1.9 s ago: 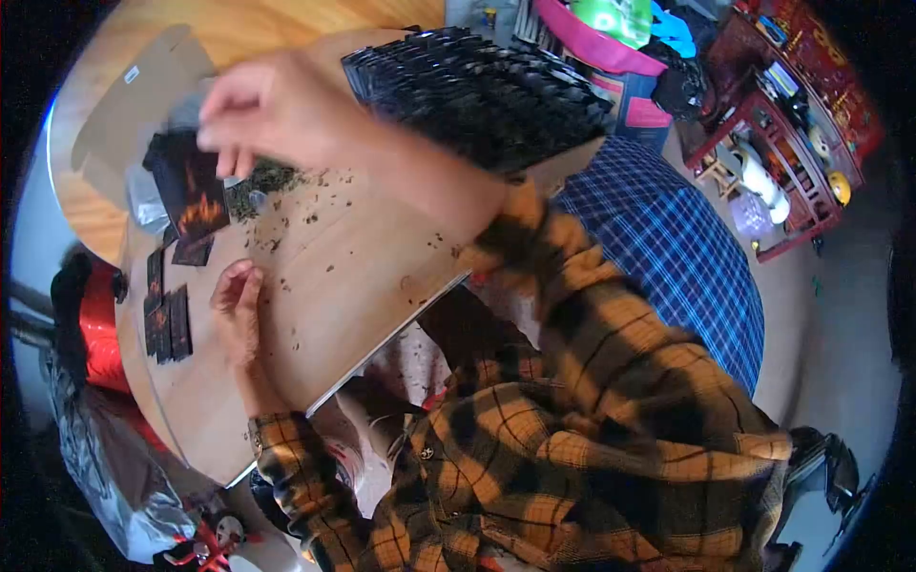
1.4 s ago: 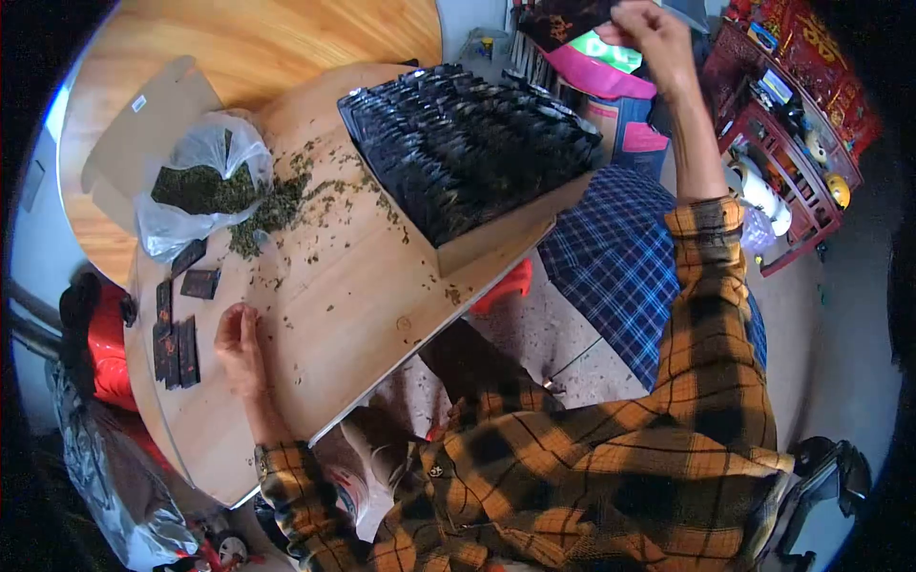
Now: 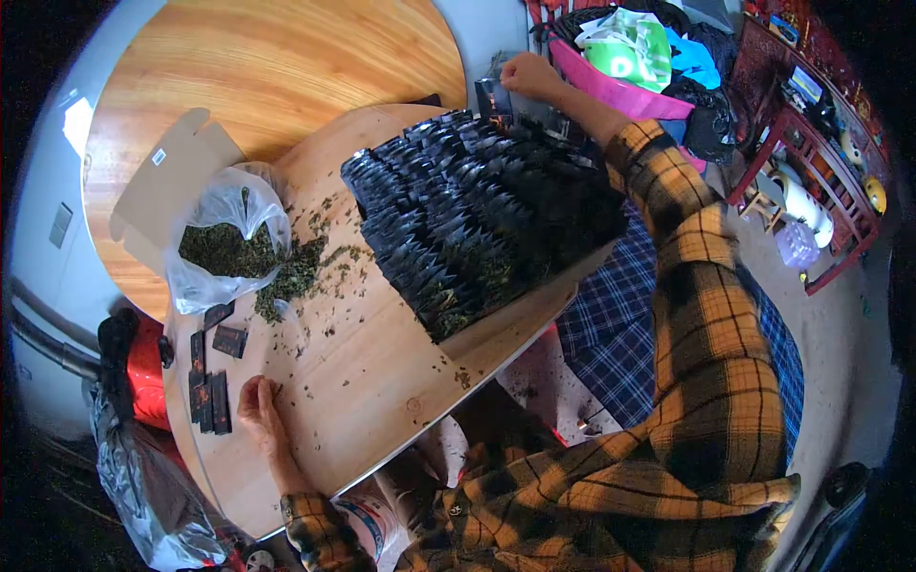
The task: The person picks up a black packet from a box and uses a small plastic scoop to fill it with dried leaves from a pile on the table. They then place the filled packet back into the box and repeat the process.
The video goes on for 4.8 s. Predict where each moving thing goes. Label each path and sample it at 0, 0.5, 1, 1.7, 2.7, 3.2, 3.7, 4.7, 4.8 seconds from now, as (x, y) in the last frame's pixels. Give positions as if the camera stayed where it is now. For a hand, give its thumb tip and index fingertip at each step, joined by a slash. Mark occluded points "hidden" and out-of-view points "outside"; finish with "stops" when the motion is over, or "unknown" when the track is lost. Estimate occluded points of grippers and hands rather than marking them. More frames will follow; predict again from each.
black packet with orange print: (494, 99) (490, 107) (483, 105) (475, 110) hidden hidden hidden hidden hidden
black packet with orange print: (229, 340) (229, 340) (229, 340) (229, 340) (229, 340) (229, 340) (223, 343) (258, 361) (263, 355)
left hand: (264, 382)/(264, 379) (263, 382)/(264, 379) (263, 382)/(264, 378) (263, 384)/(263, 381) (259, 378)/(261, 372) (253, 373)/(258, 372) (255, 371)/(259, 367) (265, 386)/(225, 353) (268, 385)/(230, 351)
right hand: (501, 82)/(506, 80) (501, 86)/(502, 87) (494, 85)/(496, 83) (490, 96)/(488, 93) (402, 125)/(407, 119) (200, 331)/(197, 320) (230, 361)/(222, 334) (256, 358)/(260, 359) (261, 349)/(265, 352)

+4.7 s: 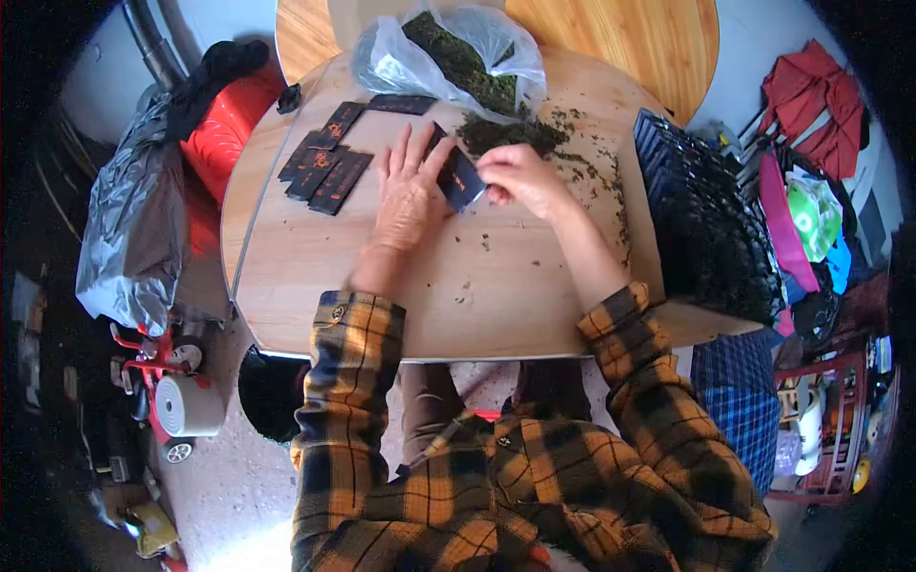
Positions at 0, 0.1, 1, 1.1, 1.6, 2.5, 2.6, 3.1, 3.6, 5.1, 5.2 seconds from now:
black packet with orange print: (457, 174) (472, 175) (465, 183) (467, 184) (472, 186) (494, 200) (494, 200) (492, 193) (487, 190) (475, 176) (434, 151)
left hand: (443, 202)/(452, 138) (451, 204)/(465, 141) (488, 216)/(469, 172) (485, 217)/(468, 173) (487, 220)/(469, 175) (489, 230)/(490, 179) (488, 231)/(489, 181) (486, 221)/(483, 170) (486, 220)/(476, 168) (474, 207)/(470, 167) (448, 184)/(430, 148)
right hand: (479, 172)/(474, 176) (495, 168)/(492, 174) (502, 166)/(489, 177) (503, 167)/(490, 177) (505, 172)/(489, 178) (507, 193)/(495, 183) (502, 195)/(492, 186) (541, 154)/(529, 153) (520, 173)/(513, 168) (523, 157)/(535, 145) (517, 178)/(536, 151)

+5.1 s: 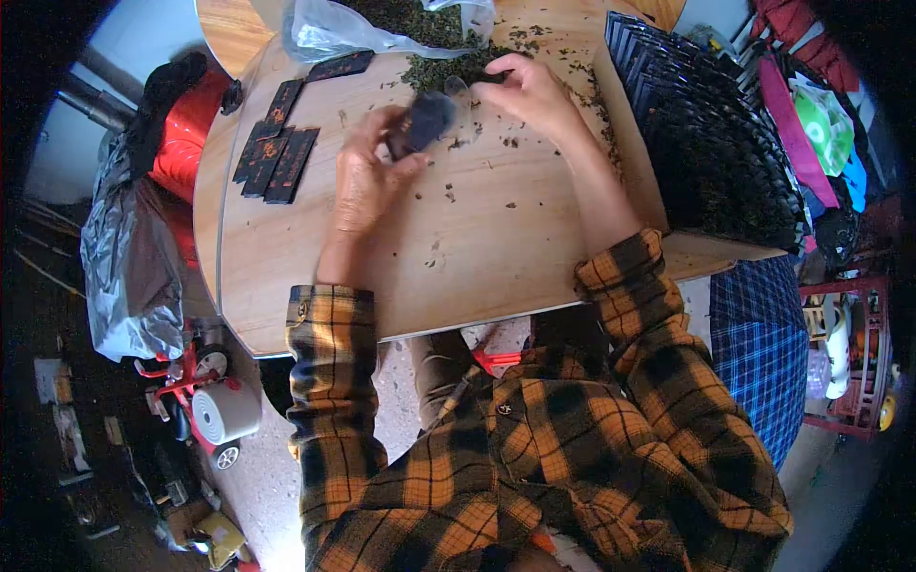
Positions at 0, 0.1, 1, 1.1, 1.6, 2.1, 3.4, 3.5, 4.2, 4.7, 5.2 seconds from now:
black packet with orange print: (422, 123) (371, 109) (375, 106) (377, 106) (379, 109) (382, 108) (411, 128) (409, 128) (406, 123) (372, 106) (372, 107)
small clear plastic scoop: (458, 93) (458, 93) (456, 99) (480, 85) (512, 95) (502, 77) (406, 102) (409, 101) (472, 52) (497, 90) (485, 78)
left hand: (425, 159)/(409, 116) (392, 140)/(362, 108) (392, 139)/(360, 108) (389, 139)/(358, 108) (393, 140)/(362, 109) (398, 141)/(366, 108) (414, 168)/(391, 127) (410, 166)/(389, 126) (413, 163)/(390, 128) (394, 137)/(367, 114) (395, 137)/(368, 112)
right hand: (469, 90)/(485, 73) (468, 115)/(487, 79) (469, 102)/(470, 101) (494, 67)/(496, 71) (518, 59)/(533, 65) (524, 60)/(521, 67) (437, 91)/(443, 91) (440, 88)/(445, 85) (529, 29)/(525, 34) (515, 56)/(524, 64) (506, 59)/(508, 66)

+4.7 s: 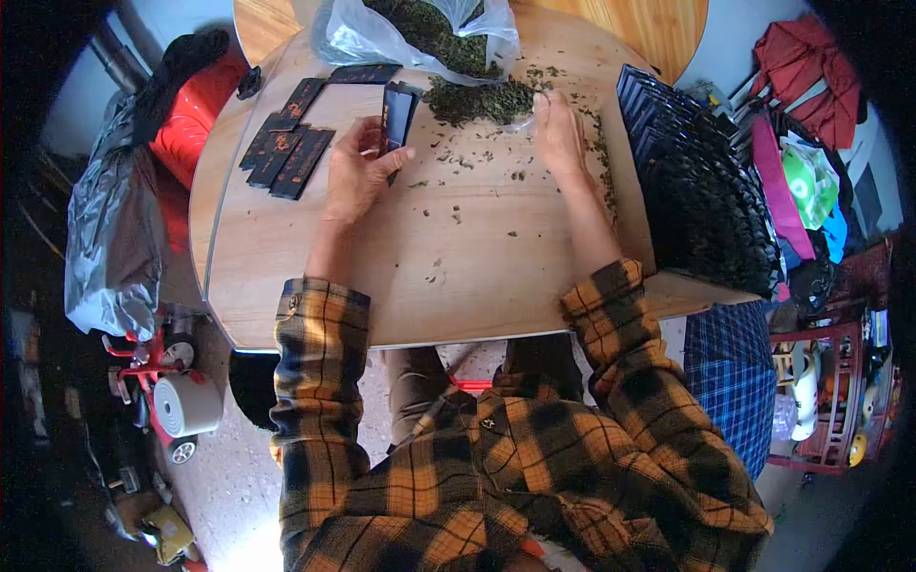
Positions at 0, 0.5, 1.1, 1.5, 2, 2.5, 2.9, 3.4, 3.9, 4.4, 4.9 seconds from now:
black packet with orange print: (398, 119) (397, 120) (416, 127) stops
small clear plastic scoop: (518, 124) (506, 111) (491, 86) (461, 98) (444, 102) (486, 74) (557, 113) (521, 106) (517, 79) (461, 96) (444, 98)
left hand: (414, 152)/(390, 125) (416, 152)/(391, 123) (425, 164)/(401, 131) (430, 171)/(408, 135) (428, 173)/(400, 131) stops
right hand: (537, 95)/(542, 103) (526, 96)/(525, 102) (546, 72)/(528, 81) (500, 84)/(494, 84) (470, 109)/(469, 100) (517, 76)/(516, 71) (574, 95)/(582, 94) (538, 95)/(543, 95) (556, 76)/(543, 81) (503, 81)/(495, 86) (476, 98)/(473, 91)

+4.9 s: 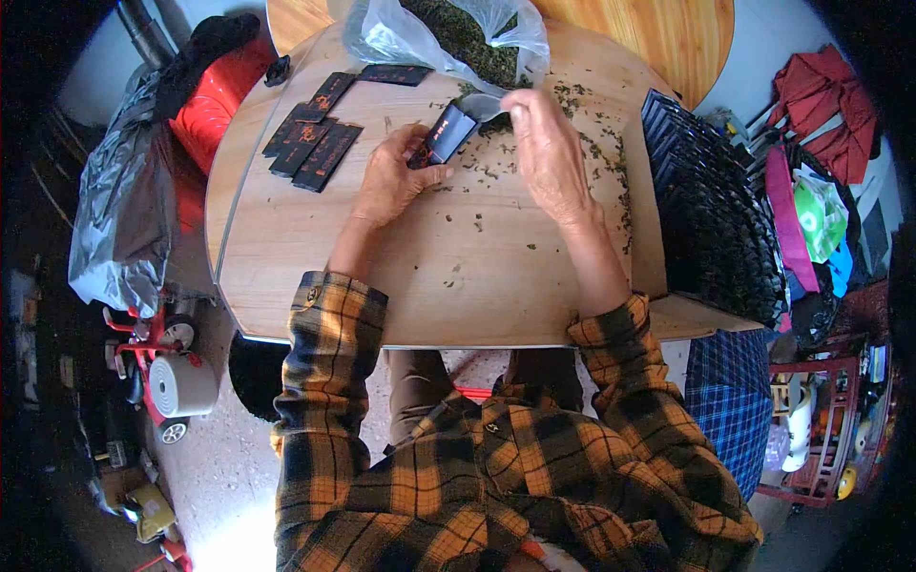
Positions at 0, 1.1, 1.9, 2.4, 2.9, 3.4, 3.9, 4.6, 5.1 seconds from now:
black packet with orange print: (448, 136) (440, 132) (443, 132) (442, 132) (440, 132) (437, 125) (427, 121) (436, 125) (441, 130)
small clear plastic scoop: (482, 107) (537, 121) (494, 102) (472, 102) (478, 96) (552, 136) (528, 133) (529, 94) (481, 97)
right hand: (513, 111)/(511, 104) (563, 108)/(557, 114) (540, 90)/(528, 94) (502, 111)/(500, 102) (510, 105)/(507, 98) (568, 106)/(572, 115) (545, 107)/(550, 118) (565, 93)/(559, 95) (521, 91)/(519, 90)

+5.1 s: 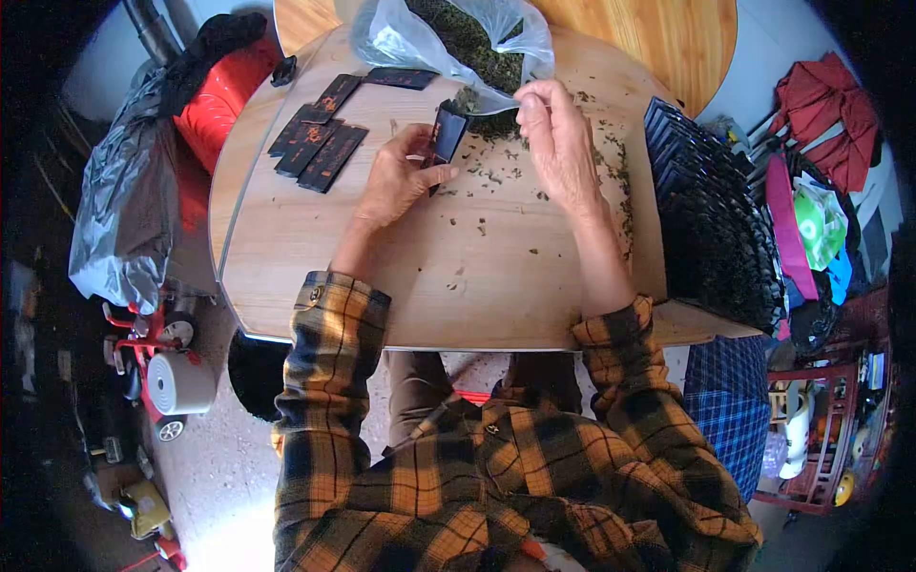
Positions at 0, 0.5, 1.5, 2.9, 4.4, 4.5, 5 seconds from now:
black packet with orange print: (447, 134) (449, 133) (443, 124) (462, 155) (761, 173) stops
small clear plastic scoop: (488, 103) (476, 102) (509, 93) hidden (494, 162) stops
left hand: (456, 171)/(442, 137) (457, 170)/(439, 137) (464, 166)/(450, 125) (488, 194)/(488, 177) (457, 163)/(453, 167) stops
right hand: (527, 98)/(525, 97) (506, 113)/(502, 106) (556, 101)/(552, 98) (494, 139)/(494, 137) (779, 170)/(779, 169) stops

